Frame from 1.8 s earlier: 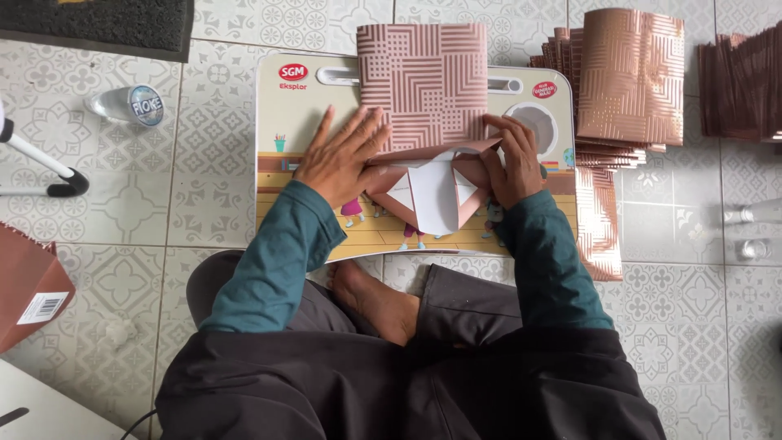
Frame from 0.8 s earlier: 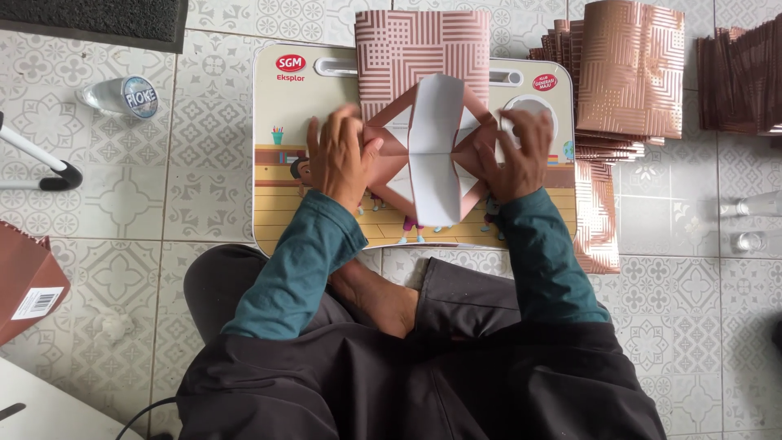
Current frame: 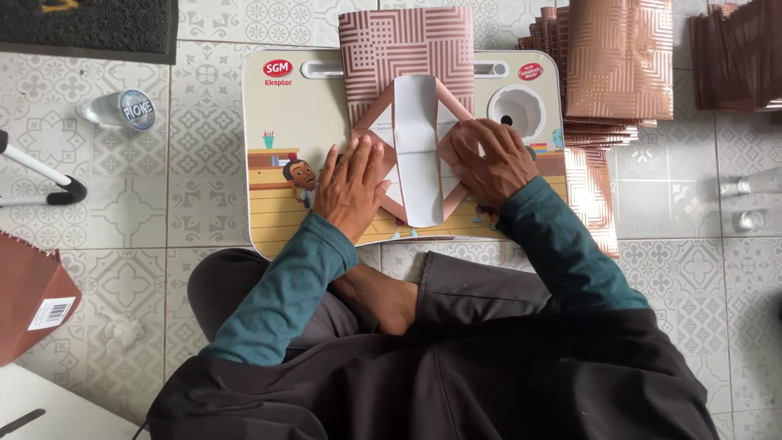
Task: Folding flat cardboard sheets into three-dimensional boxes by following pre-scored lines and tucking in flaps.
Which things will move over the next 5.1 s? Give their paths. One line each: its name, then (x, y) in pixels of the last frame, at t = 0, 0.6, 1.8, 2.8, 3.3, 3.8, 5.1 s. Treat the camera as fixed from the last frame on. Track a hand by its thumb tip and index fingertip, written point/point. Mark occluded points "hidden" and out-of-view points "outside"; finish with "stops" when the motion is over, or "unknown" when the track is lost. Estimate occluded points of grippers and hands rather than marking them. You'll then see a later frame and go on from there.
left hand: (391, 179)/(380, 144) (398, 177)/(386, 147) (407, 175)/(401, 144) (368, 124)/(374, 102) (379, 165)/(382, 138) (390, 169)/(377, 150) (393, 236)/(395, 174)
right hand: (452, 165)/(449, 135) (452, 166)/(451, 145) (441, 172)/(439, 152) (461, 119)/(454, 104) (461, 137)/(445, 125) (380, 149)/(373, 125) (443, 228)/(440, 175)

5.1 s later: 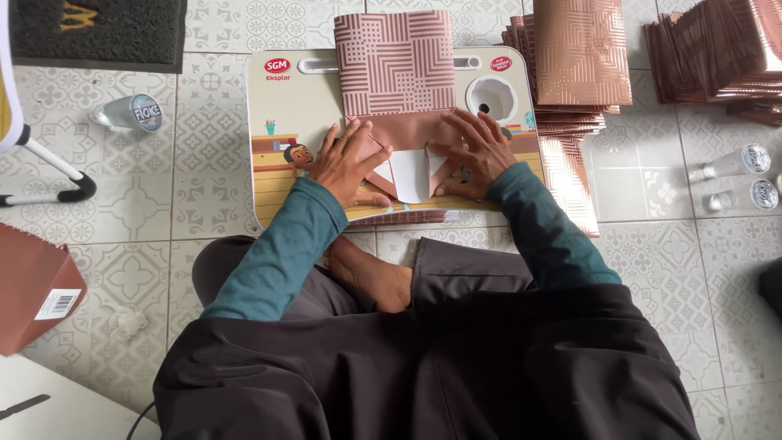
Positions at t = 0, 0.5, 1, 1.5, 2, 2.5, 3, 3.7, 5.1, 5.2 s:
rose-gold patterned paper bag: (397, 98) (395, 90) (399, 88) (403, 85) (406, 86) (404, 80) (404, 87) stops
left hand: (390, 206)/(389, 149) (391, 163)/(380, 153) (392, 157)/(380, 143) (392, 142)/(392, 131) (407, 131)/(424, 122) (399, 135)/(425, 125) stops
right hand: (434, 193)/(428, 146) (435, 160)/(439, 148) (437, 148)/(438, 143) (432, 138)/(427, 130) (414, 163)/(408, 147) (375, 188)/(369, 161) (466, 167)/(465, 150) (463, 174)/(461, 156) (476, 162)/(478, 152) (477, 155)/(481, 145)

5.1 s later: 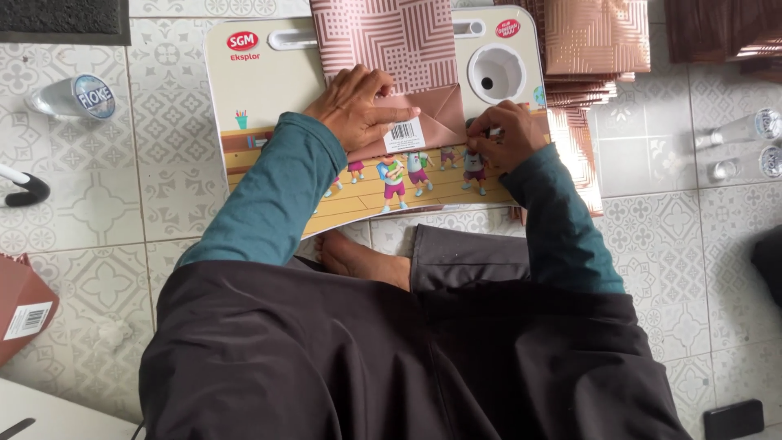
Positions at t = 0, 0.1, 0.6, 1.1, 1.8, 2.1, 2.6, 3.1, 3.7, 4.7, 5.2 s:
rose-gold patterned paper bag: (391, 64) (390, 64) (387, 71) (387, 72) (385, 57) (376, 50) (380, 53) stops
left hand: (394, 118)/(413, 112) (392, 117)/(412, 112) (386, 122)/(407, 117) (386, 126)/(408, 118) (379, 121)/(408, 110) (383, 109)/(405, 104) (388, 106)/(406, 104) (384, 111)/(405, 109) (385, 122)/(410, 105) (367, 115)/(406, 113) (380, 111)/(409, 107)
right hand: (473, 146)/(476, 136) (475, 141)/(480, 129) (367, 191)/(351, 165) (383, 176)/(374, 153) (467, 149)/(462, 136) (449, 132)/(455, 124) (454, 128)/(458, 129) (467, 145)/(453, 134) (448, 154)/(440, 147) (347, 192)/(341, 158) (436, 158)/(435, 139)

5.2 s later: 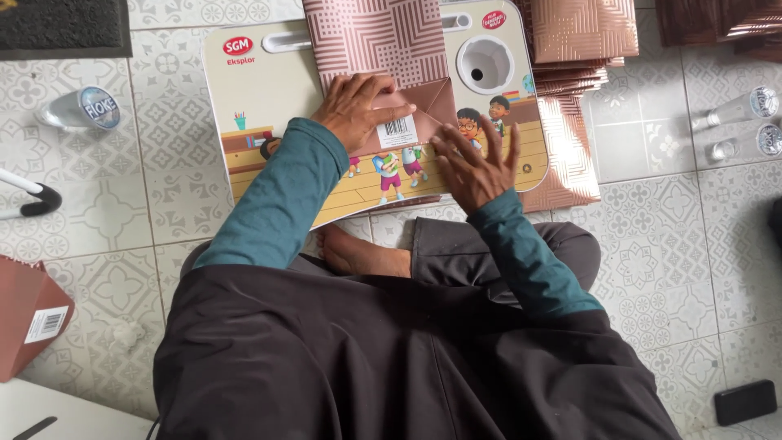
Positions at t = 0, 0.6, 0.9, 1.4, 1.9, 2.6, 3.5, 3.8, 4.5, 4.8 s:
rose-gold patterned paper bag: (380, 61) (385, 72) (382, 100) (402, 89) (460, 117) (428, 97) (626, 120) (544, 135) (546, 134) (534, 143)
left hand: (382, 114)/(409, 109) (425, 130)/(419, 124) (417, 140)/(409, 130) (354, 176)/(348, 154) (391, 247)/(394, 242) (354, 211)/(354, 204) (572, 188)/(566, 136) (508, 189)/(499, 153) (509, 188)/(497, 153) (503, 182)/(486, 160)
right hand: (438, 155)/(436, 136) (455, 135)/(473, 91) (470, 139)/(477, 107) (414, 146)/(410, 128) (444, 153)/(442, 141) (463, 148)/(465, 144) (666, 154)/(666, 152) (580, 163)/(584, 161) (561, 158)/(556, 121) (541, 156)/(552, 132)

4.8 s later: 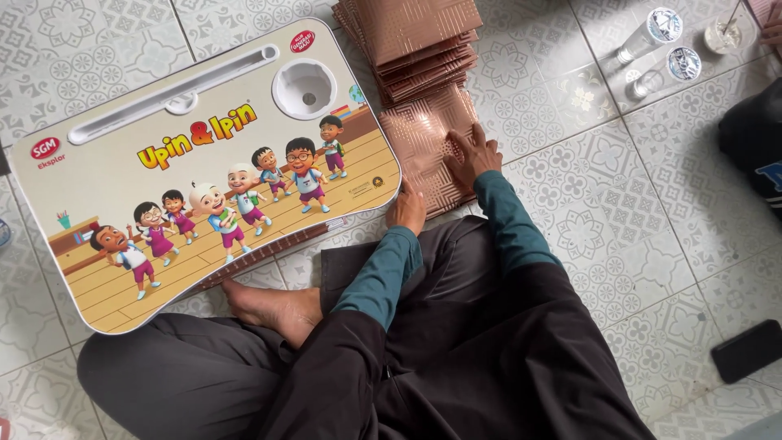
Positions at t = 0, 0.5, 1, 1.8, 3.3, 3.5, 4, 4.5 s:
rose-gold patterned paper bag: (433, 149) (428, 147) (429, 179) stops
rose-gold patterned paper bag sheet: hidden hidden hidden (263, 245) (175, 161) (182, 152) (188, 147) (182, 152)
left hand: (420, 193)/(398, 176) (419, 203)/(400, 181) (333, 253)/(334, 234) (235, 267)/(232, 260) (97, 243)/(94, 218) (140, 209)/(84, 196) (144, 209)/(117, 199) (144, 208)/(115, 201)
right hand: (446, 159)/(452, 132) (442, 154)/(452, 126) (443, 171)/(434, 166) (309, 230)/(294, 222) (290, 137)/(299, 113) (277, 131)/(300, 114) (270, 102)/(289, 74) (276, 108)/(265, 77)

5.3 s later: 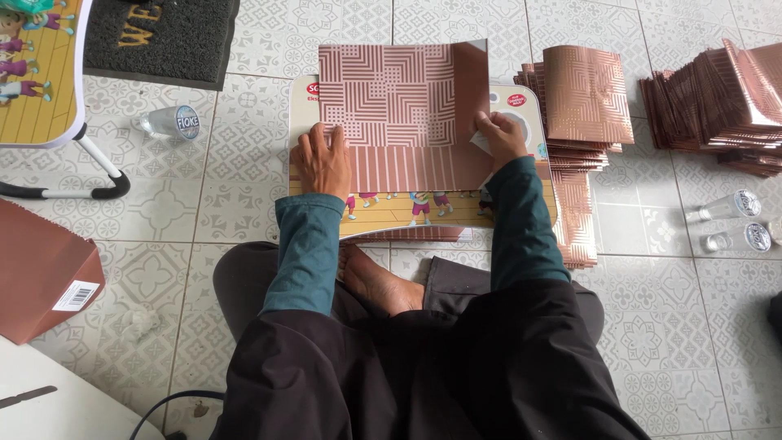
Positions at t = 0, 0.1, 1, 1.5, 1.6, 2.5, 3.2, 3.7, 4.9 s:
rose-gold patterned paper bag sheet: (402, 117) (405, 112) (401, 117) (403, 107) (402, 89) (402, 103) (401, 109) (401, 111) (408, 113)
left hand: (344, 141)/(339, 129) (338, 139)/(329, 119) (324, 120)/(320, 125) (331, 109)/(331, 123) (330, 101)/(333, 101) (336, 149)/(341, 105) (382, 161)/(373, 137) (380, 163)/(372, 135) (350, 162)/(370, 148)
right hand: (481, 113)/(480, 119) (489, 110)/(486, 120) (490, 115)/(489, 126) (487, 98)/(492, 101) (495, 91)/(491, 77) (473, 132)/(494, 117) (446, 154)/(451, 152) (399, 177)/(394, 162) (477, 170)/(487, 160)

